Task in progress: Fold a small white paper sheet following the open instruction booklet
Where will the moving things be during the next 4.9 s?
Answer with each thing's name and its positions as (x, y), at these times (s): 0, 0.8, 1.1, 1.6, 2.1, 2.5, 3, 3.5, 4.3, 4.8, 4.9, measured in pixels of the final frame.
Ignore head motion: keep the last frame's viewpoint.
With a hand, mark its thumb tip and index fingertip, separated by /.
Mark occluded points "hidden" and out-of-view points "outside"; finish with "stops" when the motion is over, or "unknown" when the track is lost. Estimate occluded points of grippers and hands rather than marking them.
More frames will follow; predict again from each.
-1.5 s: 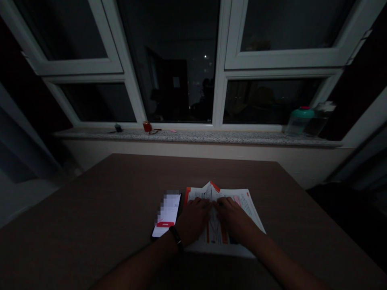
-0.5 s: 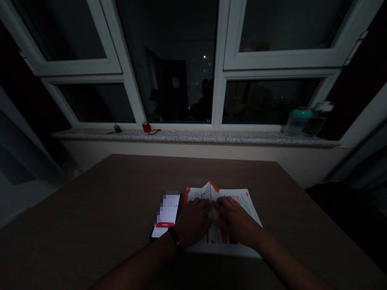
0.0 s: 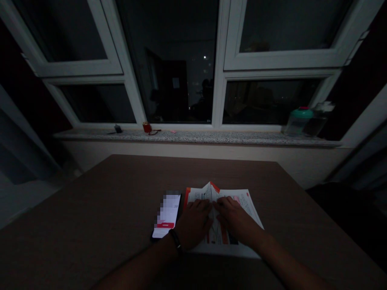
left hand: (211, 219)/(216, 206) (208, 214)/(215, 206) (210, 220)/(215, 207) (215, 235)/(216, 206) (210, 222)/(216, 206) (209, 220)/(215, 207) (209, 219)/(214, 206) (209, 217)/(215, 207) (209, 215)/(212, 214) stops
right hand: (221, 216)/(210, 207) (221, 219)/(211, 209) (221, 219)/(212, 209) (220, 221)/(211, 208) (220, 223)/(211, 207) (218, 232)/(212, 206) (223, 218)/(211, 205) (222, 218)/(210, 207) (218, 216)/(210, 213) (219, 220)/(209, 211) (220, 220)/(209, 210)

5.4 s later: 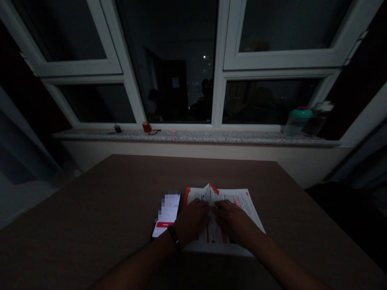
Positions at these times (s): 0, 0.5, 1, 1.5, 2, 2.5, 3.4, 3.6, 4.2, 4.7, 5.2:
left hand: (209, 217)/(213, 213) (210, 220)/(213, 213) (207, 222)/(214, 211) (207, 228)/(216, 218) (210, 226)/(216, 218) (209, 212)/(214, 209) (214, 234)/(213, 215) (211, 221)/(212, 216) (212, 230)/(212, 218) (209, 225)/(212, 218) (208, 222)/(216, 212)
right hand: (219, 218)/(210, 211) (218, 227)/(211, 210) (221, 217)/(210, 210) (223, 215)/(211, 206) (222, 215)/(211, 206) (218, 214)/(208, 207) (220, 215)/(210, 208) (220, 218)/(211, 208) (219, 229)/(211, 206) (217, 220)/(211, 208) (219, 222)/(211, 207)

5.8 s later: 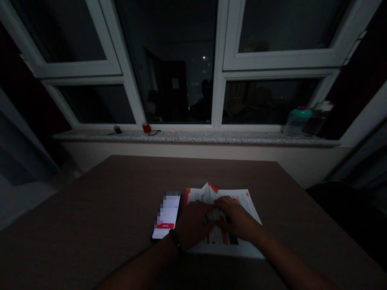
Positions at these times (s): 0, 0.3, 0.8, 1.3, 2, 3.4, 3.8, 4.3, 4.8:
left hand: (215, 224)/(216, 210) (216, 229)/(216, 213) (215, 234)/(217, 218) (215, 237)/(213, 213) (212, 221)/(214, 207) (209, 218)/(213, 210) (211, 222)/(213, 210) (211, 221)/(211, 203) (211, 224)/(213, 205)
right hand: (220, 223)/(211, 208) (222, 220)/(213, 210) (222, 207)/(211, 204) (222, 216)/(213, 207) (218, 223)/(212, 209) (220, 221)/(212, 209) (221, 236)/(211, 209) (216, 223)/(209, 203) (221, 214)/(213, 202)

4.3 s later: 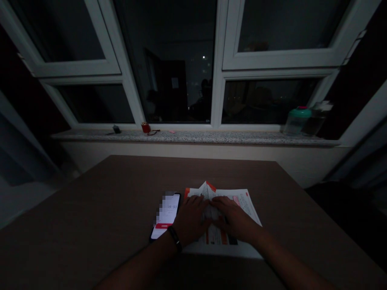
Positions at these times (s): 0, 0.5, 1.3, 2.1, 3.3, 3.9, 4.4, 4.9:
folded white paper with orange print: (209, 203) (210, 204) (210, 202) (211, 208) (214, 207) (214, 211) (215, 213) (210, 211)
left hand: (210, 221)/(210, 202) (210, 224)/(212, 205) (212, 233)/(218, 213) (200, 223)/(213, 207) (203, 210)/(209, 209) (204, 216)/(212, 215) (206, 222)/(213, 218) (203, 219)/(212, 207)
right hand: (216, 222)/(208, 203) (220, 213)/(212, 202) (221, 209)/(211, 200) (222, 216)/(214, 208) (223, 210)/(221, 211) (226, 216)/(219, 217) (227, 220)/(219, 219) (219, 221)/(207, 206)

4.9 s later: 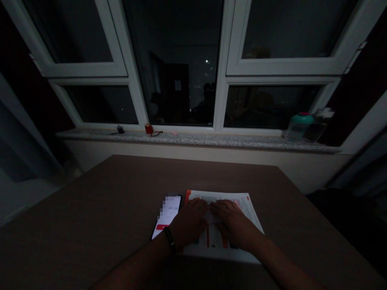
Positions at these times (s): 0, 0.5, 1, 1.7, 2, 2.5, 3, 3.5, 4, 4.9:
folded white paper with orange print: (211, 214) (211, 207) (215, 203) (216, 206) (212, 206) (213, 212) (213, 212) (214, 217) (216, 221) (218, 214)
left hand: (203, 222)/(213, 210) (206, 219)/(208, 212) (215, 221)/(213, 198) (207, 224)/(214, 212) (209, 226)/(213, 216) (203, 217)/(211, 216) (208, 228)/(211, 214) (213, 236)/(214, 216) (214, 224)/(212, 204) (218, 234)/(219, 226)
right hand: (220, 224)/(208, 209) (223, 217)/(216, 211) (221, 218)/(213, 204) (218, 218)/(215, 217) (217, 227)/(212, 213) (226, 220)/(215, 214) (224, 227)/(218, 216) (223, 237)/(216, 217) (220, 208)/(217, 208) (226, 208)/(223, 205)

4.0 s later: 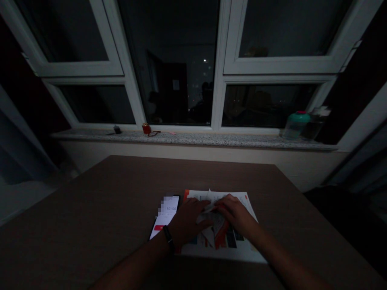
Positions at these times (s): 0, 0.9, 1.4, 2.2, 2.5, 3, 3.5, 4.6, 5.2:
folded white paper with orange print: (215, 221) (217, 213) (216, 209) (212, 209) (211, 204) stops
left hand: (212, 223)/(211, 203) (217, 233)/(217, 225) (228, 248)/(225, 221) (215, 242)/(219, 220) (214, 239)/(217, 218) (212, 229)/(217, 219) (214, 241)/(218, 223) (214, 249)/(218, 231) (213, 244)/(216, 226)
right hand: (219, 207)/(215, 207) (225, 207)/(221, 204) (224, 206)/(221, 202) (221, 214)/(213, 208) (220, 214)/(213, 210) (220, 217)/(213, 214) (219, 216)/(214, 214) stops

